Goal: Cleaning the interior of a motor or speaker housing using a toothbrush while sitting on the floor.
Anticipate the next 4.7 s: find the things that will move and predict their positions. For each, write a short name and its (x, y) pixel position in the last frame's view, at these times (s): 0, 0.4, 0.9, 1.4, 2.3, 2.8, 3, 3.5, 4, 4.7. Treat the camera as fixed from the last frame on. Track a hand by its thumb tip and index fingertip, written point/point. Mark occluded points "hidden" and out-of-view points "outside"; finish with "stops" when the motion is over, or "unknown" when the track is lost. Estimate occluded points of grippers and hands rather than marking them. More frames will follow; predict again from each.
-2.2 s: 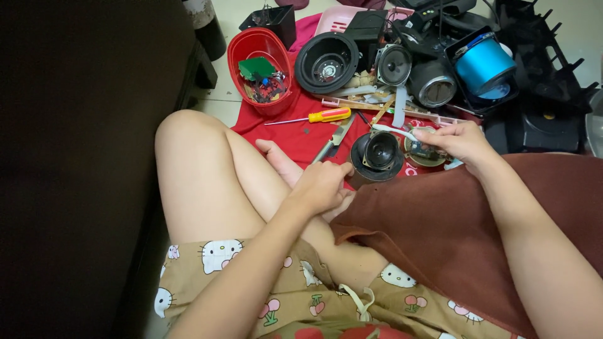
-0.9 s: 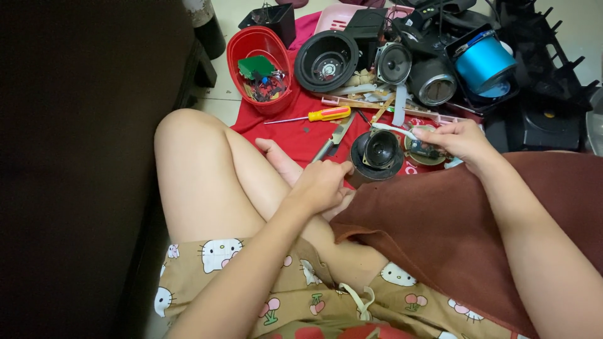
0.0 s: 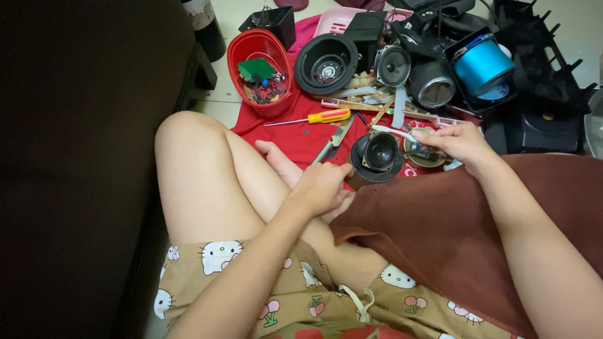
white and teal toothbrush: (414, 138) (414, 138) (413, 137) (413, 136) (404, 138) (411, 135) (414, 133) (391, 137) (378, 150) (391, 148)
left hand: (346, 193)/(347, 176) (346, 194)/(347, 177) (346, 193)/(347, 176) (345, 192)/(346, 175) (336, 187)/(338, 172) (316, 161)/(327, 151) (325, 159)/(329, 144) (314, 144)/(317, 131) (304, 157)/(316, 140) (314, 161)/(321, 144)
right hand: (413, 138)/(422, 145) (414, 137)/(423, 144) (414, 137)/(424, 143) (419, 137)/(430, 141) (408, 140)/(420, 145) (411, 135)/(427, 143) (414, 132)/(430, 140) (394, 139)/(408, 145) (384, 152)/(392, 162) (396, 148)/(403, 158)

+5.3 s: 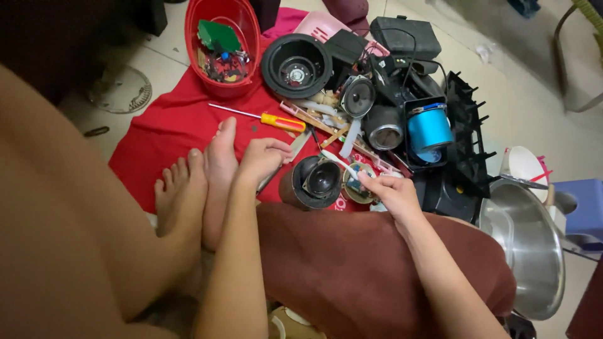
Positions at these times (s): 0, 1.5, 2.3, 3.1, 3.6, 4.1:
white and teal toothbrush: (354, 173) (369, 164) (377, 169) (383, 139) (383, 155) (386, 154)
left hand: (284, 161)/(290, 149) (301, 160)/(300, 156) (309, 168)/(303, 157) (306, 167)/(303, 152) (306, 167)/(303, 152) (311, 168)/(300, 151)
right hand: (359, 177)/(363, 186) (376, 168)/(378, 169) (390, 172)/(390, 170) (410, 153)/(408, 152) (417, 140)/(406, 149) (421, 138)/(406, 152)

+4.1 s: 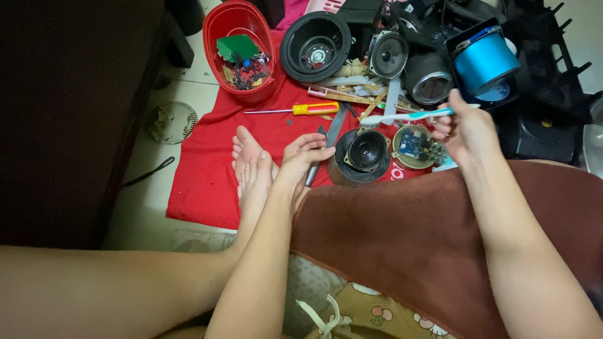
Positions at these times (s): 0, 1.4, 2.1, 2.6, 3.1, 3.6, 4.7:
white and teal toothbrush: (418, 115) (393, 119) (380, 121) (387, 119) (419, 115) (384, 121) (390, 121)
right hand: (458, 84)/(442, 106) (423, 90)/(414, 107) (408, 94)/(400, 108) (416, 90)/(405, 106) (457, 89)/(445, 99) (414, 92)/(404, 110) (422, 93)/(411, 109)

